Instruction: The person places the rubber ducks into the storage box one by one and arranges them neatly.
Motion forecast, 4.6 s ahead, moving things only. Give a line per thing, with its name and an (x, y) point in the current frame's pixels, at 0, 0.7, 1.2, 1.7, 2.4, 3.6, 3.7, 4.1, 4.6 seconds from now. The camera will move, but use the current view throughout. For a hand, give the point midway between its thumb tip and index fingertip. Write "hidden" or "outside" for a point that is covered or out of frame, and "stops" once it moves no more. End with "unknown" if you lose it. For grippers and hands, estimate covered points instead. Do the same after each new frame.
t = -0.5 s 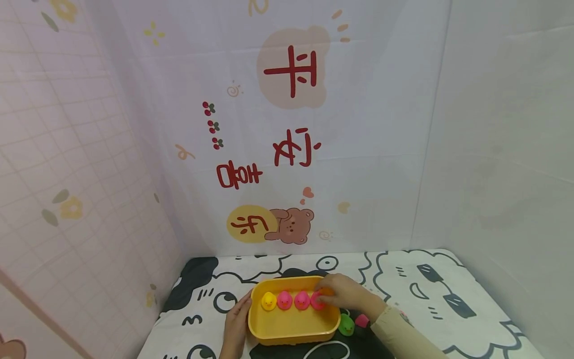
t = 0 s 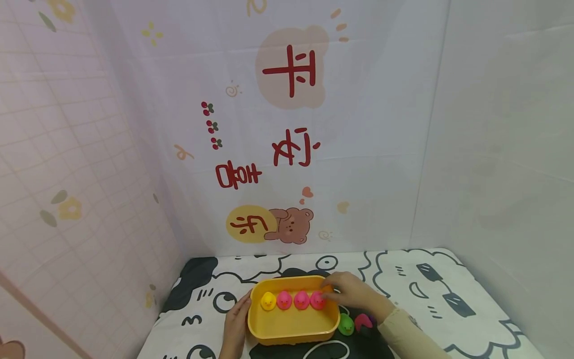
pink rubber duck: hidden (397, 321) (397, 321) (397, 320) (398, 320) (316, 301) (307, 303) (291, 310) (278, 319)
right hand: (321, 296) (351, 289) (392, 309) (399, 319) (401, 320) (316, 300) (307, 303) (289, 309) (276, 318)

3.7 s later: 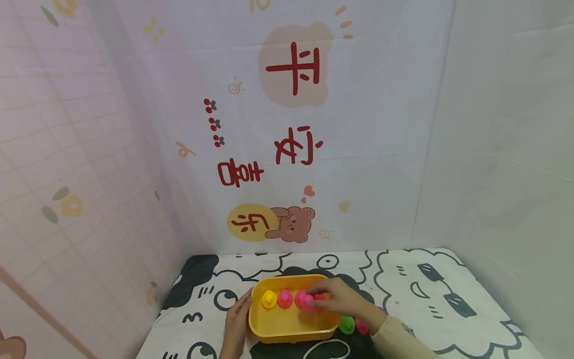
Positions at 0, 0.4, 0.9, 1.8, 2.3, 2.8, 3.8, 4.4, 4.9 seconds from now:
pink rubber duck: (309, 302) (292, 308) (279, 318) (272, 324) stops
right hand: (309, 302) (290, 308) (277, 316) (271, 324) (270, 321) (282, 315) (374, 312) (378, 317) (378, 317)

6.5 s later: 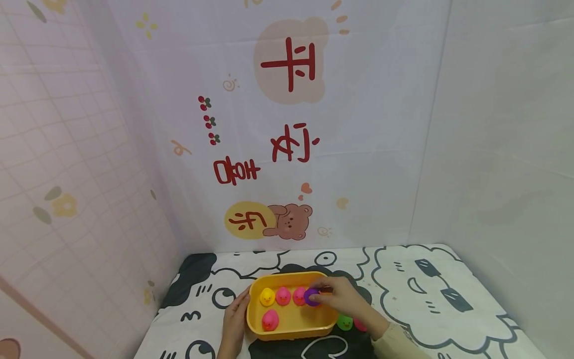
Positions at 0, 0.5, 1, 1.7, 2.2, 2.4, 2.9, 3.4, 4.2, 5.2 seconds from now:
purple rubber duck: (312, 297) (292, 311) (287, 317) stops
right hand: (310, 295) (290, 311) (284, 317) (282, 321) (282, 317) (282, 316) (290, 310) (305, 298) (361, 305) (362, 323)

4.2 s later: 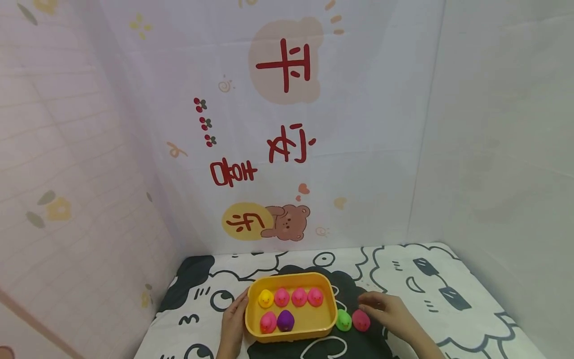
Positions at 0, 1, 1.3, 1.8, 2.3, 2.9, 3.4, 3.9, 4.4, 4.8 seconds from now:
pink rubber duck: (361, 320) (360, 320) (360, 320) (362, 318) (358, 304) (335, 298) (319, 303) (310, 311) (304, 316) (304, 319)
right hand: (360, 305) (360, 323) (360, 323) (362, 318) (360, 305) (338, 300) (321, 305) (311, 310) (303, 316) (301, 319)

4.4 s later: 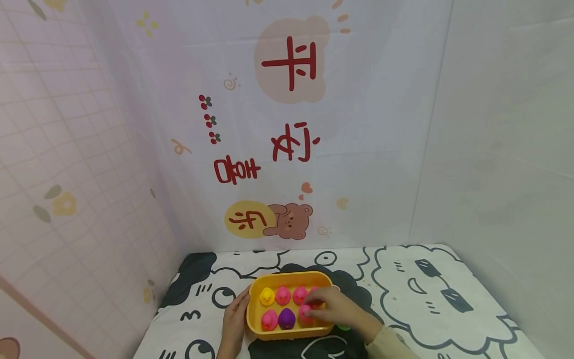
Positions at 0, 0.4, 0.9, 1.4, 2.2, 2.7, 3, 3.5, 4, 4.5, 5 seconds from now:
right hand: (304, 314) (302, 317) (300, 320) (300, 318) (312, 305) (330, 297) (344, 300) (348, 320) stops

